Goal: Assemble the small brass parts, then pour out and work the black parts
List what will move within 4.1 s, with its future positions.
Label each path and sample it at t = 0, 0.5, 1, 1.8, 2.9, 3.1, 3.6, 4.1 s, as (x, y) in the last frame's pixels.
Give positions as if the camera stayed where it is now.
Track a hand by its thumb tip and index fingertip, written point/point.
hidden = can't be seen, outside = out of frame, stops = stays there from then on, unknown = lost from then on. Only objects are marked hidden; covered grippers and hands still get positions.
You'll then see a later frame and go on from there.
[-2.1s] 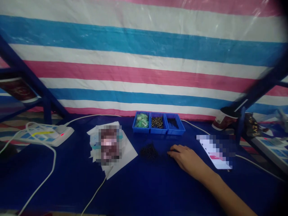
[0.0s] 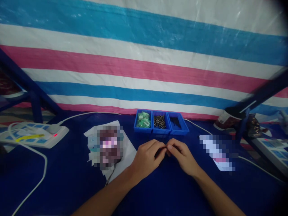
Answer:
pile of small black parts: (164, 152) (155, 150) (161, 155) (161, 153) (157, 152) (155, 152) (156, 153) (157, 155)
left hand: (164, 150)/(166, 149) (162, 146)/(162, 144) (159, 151)/(161, 151) (164, 151)/(165, 151) (165, 150)/(166, 153) (163, 146)/(165, 145) (158, 145)/(161, 145) (160, 147)/(162, 147)
right hand: (168, 144)/(168, 152) (179, 133)/(182, 129) (167, 154)/(164, 156) (166, 149)/(166, 149) (169, 148)/(171, 158) (177, 139)/(177, 148) (170, 150)/(164, 148) (169, 148)/(166, 149)

